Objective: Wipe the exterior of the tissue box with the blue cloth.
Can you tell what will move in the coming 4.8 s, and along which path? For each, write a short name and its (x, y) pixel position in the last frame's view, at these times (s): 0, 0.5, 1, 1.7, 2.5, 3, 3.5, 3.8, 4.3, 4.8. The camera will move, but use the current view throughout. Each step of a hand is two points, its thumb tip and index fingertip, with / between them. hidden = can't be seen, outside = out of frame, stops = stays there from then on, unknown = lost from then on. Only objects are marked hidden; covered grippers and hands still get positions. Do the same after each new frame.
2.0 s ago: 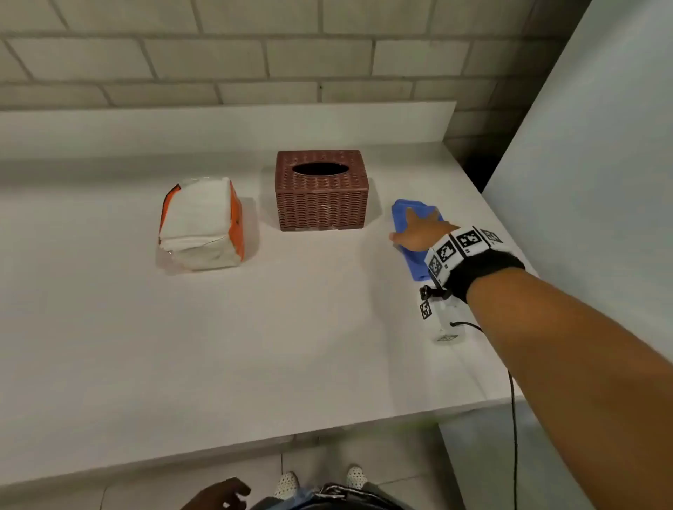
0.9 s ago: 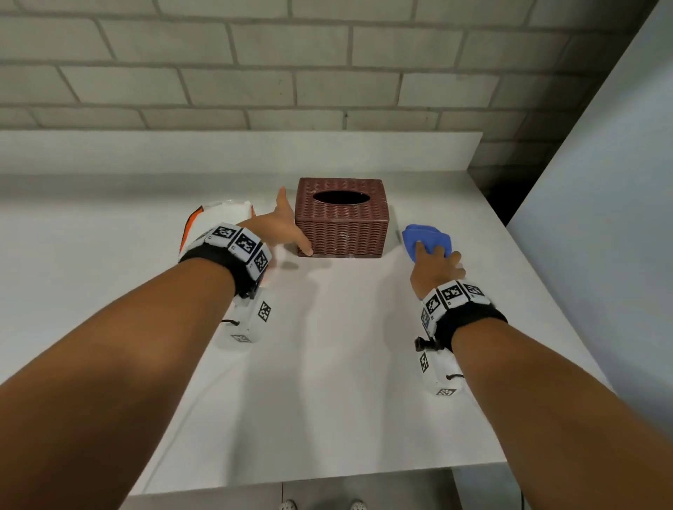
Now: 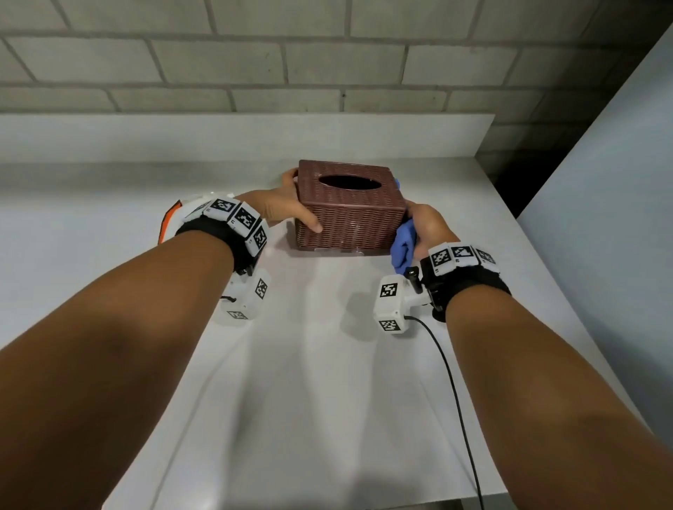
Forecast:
brown woven tissue box: (349, 207) (358, 210) (328, 219) (330, 215) (342, 210) (411, 205) (329, 206) (350, 203) (350, 193) (336, 160)
blue cloth: (403, 242) (420, 214) (370, 181) (360, 205) (379, 205) (355, 202) (375, 203) (394, 200) (416, 199) (422, 192)
flat dark brown box lid: hidden hidden (322, 256) (335, 254) (343, 247) (326, 259) (333, 246) (350, 242) (352, 238) (342, 221)
left hand: (315, 235)/(301, 175) (335, 181)/(342, 193) (313, 176)/(342, 204) (329, 258)/(306, 186) (329, 253)/(325, 182) (337, 246)/(333, 184) (340, 247)/(332, 173) (326, 245)/(328, 174) (313, 249)/(316, 175) (292, 240)/(311, 186)
right hand: (399, 200)/(385, 208) (422, 194)/(413, 193) (343, 195)/(362, 169) (354, 191)/(358, 160) (365, 188)/(370, 153) (326, 188)/(337, 152) (338, 194)/(347, 153) (389, 185)/(396, 152) (415, 159)/(400, 160) (382, 219)/(398, 122)

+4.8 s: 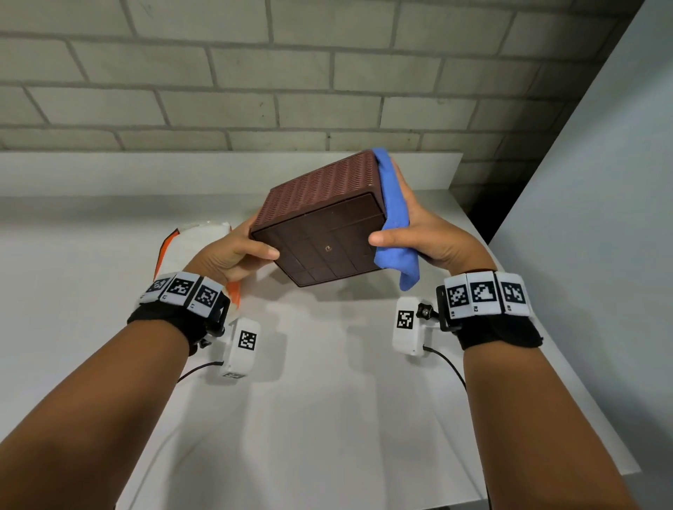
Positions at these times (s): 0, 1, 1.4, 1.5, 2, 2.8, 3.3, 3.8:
brown woven tissue box: (321, 191) (330, 216) (329, 217) (332, 216) (330, 217) (331, 216) (334, 195) (339, 182)
blue cloth: (395, 219) (367, 219) (371, 220) (377, 220) (371, 220) (374, 216) (385, 231) (397, 249)
flat dark brown box lid: (327, 244) (328, 266) (326, 266) (327, 266) (328, 262) (336, 264) (341, 255) (337, 243)
left hand: (282, 261)/(299, 215) (342, 265)/(341, 163) (336, 262)/(331, 181) (328, 262)/(324, 182) (330, 261)/(317, 178) (331, 260)/(321, 180) (313, 244)/(303, 169) (309, 213)/(305, 163)
right hand: (361, 242)/(373, 161) (352, 258)/(369, 152) (349, 265)/(363, 160) (351, 264)/(371, 162) (368, 192)/(380, 160) (361, 183)/(366, 158) unknown

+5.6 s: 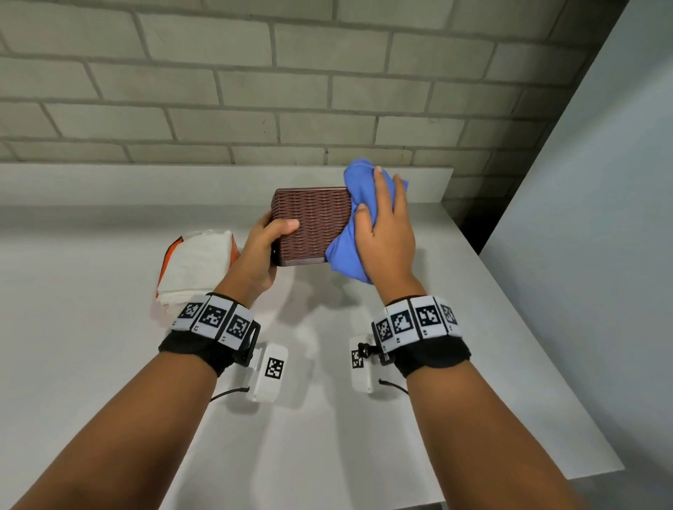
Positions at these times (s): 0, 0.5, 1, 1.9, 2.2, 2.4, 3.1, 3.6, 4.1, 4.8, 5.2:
brown woven tissue box: (313, 225) (319, 236) (304, 218) (308, 230) (314, 232) (316, 237) (323, 259) (317, 272) (307, 264) (302, 259) (295, 263)
blue cloth: (359, 219) (398, 224) (377, 220) (350, 225) (359, 241) (365, 250) (351, 233) (354, 244) (363, 249) (342, 254) (331, 252)
flat dark brown box lid: hidden (321, 277) (295, 261) hidden hidden hidden hidden hidden hidden hidden hidden
left hand: (297, 223)/(303, 207) (272, 251)/(289, 217) (263, 221)/(273, 217) (260, 187)/(317, 198) (284, 191)/(320, 203) (284, 201)/(309, 208) (312, 230)/(314, 206) (306, 236)/(315, 216) (263, 190)/(282, 206) (289, 218)/(290, 225) (286, 224)/(308, 226)
right hand: (363, 204)/(377, 167) (358, 204)/(356, 210) (378, 183)/(364, 195) (360, 201)/(370, 176) (371, 219)/(367, 197) (374, 228)/(361, 220) (348, 201)/(356, 176) (338, 216)/(351, 184) (352, 217)/(355, 211) (348, 212)/(375, 193) (331, 219)/(335, 187)

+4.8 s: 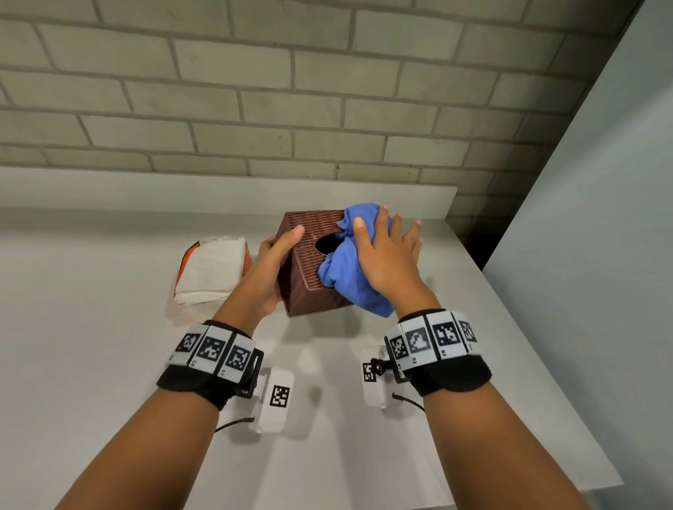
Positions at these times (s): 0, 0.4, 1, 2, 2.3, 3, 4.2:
brown woven tissue box: (313, 265) (307, 269) (286, 259) (301, 300) (315, 267) (302, 251) (325, 258)
blue cloth: (351, 262) (341, 259) (324, 264) (312, 257) (356, 252) (363, 249) (382, 215)
left hand: (304, 225)/(302, 233) (300, 231)/(320, 234) (269, 214)/(313, 234) (285, 220)/(314, 233) (277, 212)/(311, 235) (275, 228)/(298, 258) (286, 205)/(314, 233)
right hand: (358, 222)/(384, 206) (343, 228)/(347, 199) (310, 235)/(321, 205) (302, 231)/(314, 202) (355, 219)/(354, 205) (359, 219)/(345, 224) (385, 201)/(377, 201)

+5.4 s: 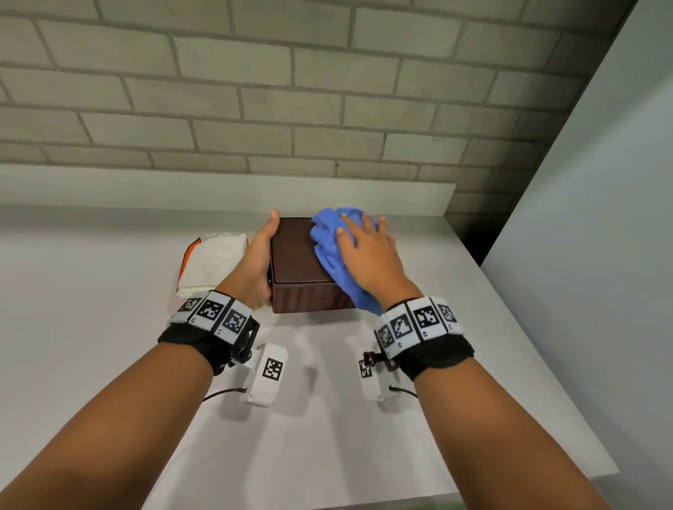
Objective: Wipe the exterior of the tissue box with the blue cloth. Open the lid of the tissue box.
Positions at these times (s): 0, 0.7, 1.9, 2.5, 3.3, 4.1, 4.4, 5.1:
brown woven tissue box: (313, 288) (321, 275) (325, 284) (336, 289) (337, 292) (319, 293) stops
blue cloth: (336, 252) (367, 247) (363, 263) (414, 277) (449, 287) stops
flat dark brown box lid: (308, 251) (317, 232) (318, 247) (337, 255) (338, 259) (314, 259) (311, 258) (308, 257)
left hand: (282, 209)/(313, 237) (281, 207)/(309, 255) (297, 238)/(318, 254) (301, 247)/(319, 272) (294, 248)/(316, 257) (303, 309)/(281, 243) (311, 311)/(287, 239) (304, 310)/(299, 242)
right hand: (338, 233)/(342, 212) (358, 219)/(369, 202) (363, 226)/(366, 223) (417, 259)/(425, 268) (394, 248)/(391, 268) (330, 287)/(322, 229) (323, 294)/(312, 229) (319, 292)/(301, 231)

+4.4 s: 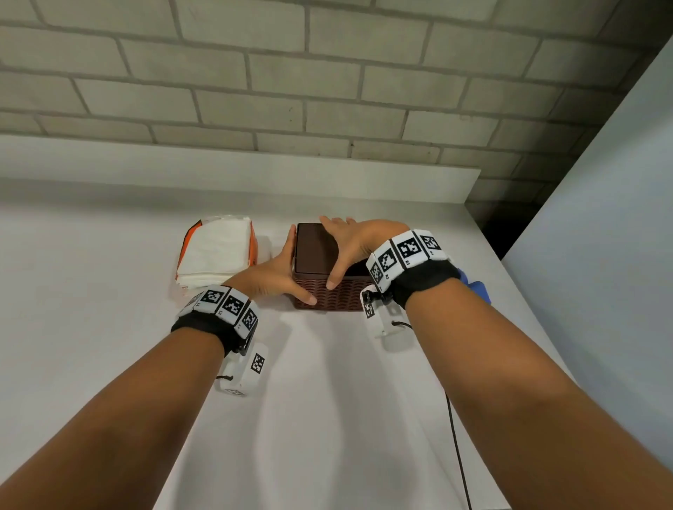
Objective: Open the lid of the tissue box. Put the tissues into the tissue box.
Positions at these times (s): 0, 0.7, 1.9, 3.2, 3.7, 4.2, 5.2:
brown woven tissue box: (330, 290) (326, 289) (339, 263) stops
flat dark brown box lid: (321, 249) (317, 249) (372, 207) (343, 348) (295, 367) stops
left hand: (319, 306)/(296, 226) (312, 304)/(308, 229) (283, 284)/(276, 247) (248, 317)/(250, 329) (161, 321)/(166, 331) (170, 300)/(161, 280) (197, 285)/(186, 281)
right hand: (332, 289)/(323, 216) (328, 286)/(310, 218) (362, 205)/(401, 150) (386, 331)/(381, 350) (304, 287)/(329, 285) (194, 284)/(195, 237) (199, 263)/(200, 236)

